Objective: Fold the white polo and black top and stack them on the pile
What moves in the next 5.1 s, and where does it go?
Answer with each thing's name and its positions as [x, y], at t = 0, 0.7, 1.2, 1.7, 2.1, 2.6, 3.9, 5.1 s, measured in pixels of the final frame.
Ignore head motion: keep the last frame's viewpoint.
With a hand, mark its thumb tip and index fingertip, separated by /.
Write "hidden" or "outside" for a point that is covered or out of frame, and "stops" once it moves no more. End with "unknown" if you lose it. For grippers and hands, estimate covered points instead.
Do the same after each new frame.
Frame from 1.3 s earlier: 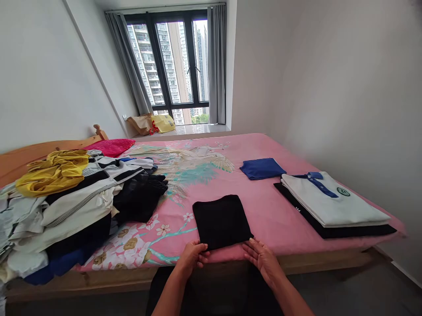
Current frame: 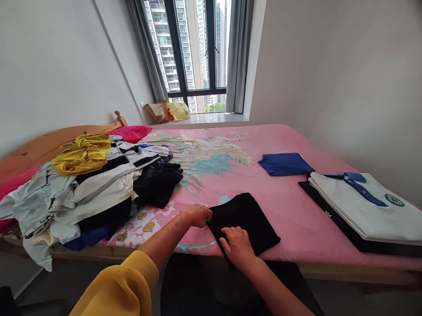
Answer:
folded black top: [243, 225] [244, 224] [239, 227] [241, 227] [241, 227] [241, 228] [344, 210] [384, 193]
left hand: [203, 221]/[208, 223] [207, 219]/[210, 221] [216, 239]/[215, 246] [236, 248]/[235, 250] [240, 254]/[233, 254] [235, 250]/[231, 251] [321, 218]/[317, 225] [381, 205]/[353, 196]
right hand: [223, 237]/[221, 233] [224, 233]/[224, 237] [267, 236]/[270, 226] [276, 251]/[272, 246] [279, 239]/[279, 233] [270, 232]/[274, 237] [405, 216]/[400, 213] outside

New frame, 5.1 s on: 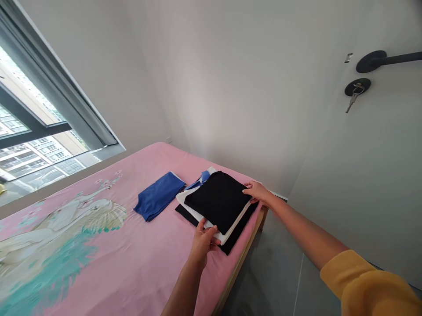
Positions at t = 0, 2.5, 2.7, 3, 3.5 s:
folded black top: [219, 199] [224, 216] stops
left hand: [217, 223]/[207, 217] outside outside outside unknown

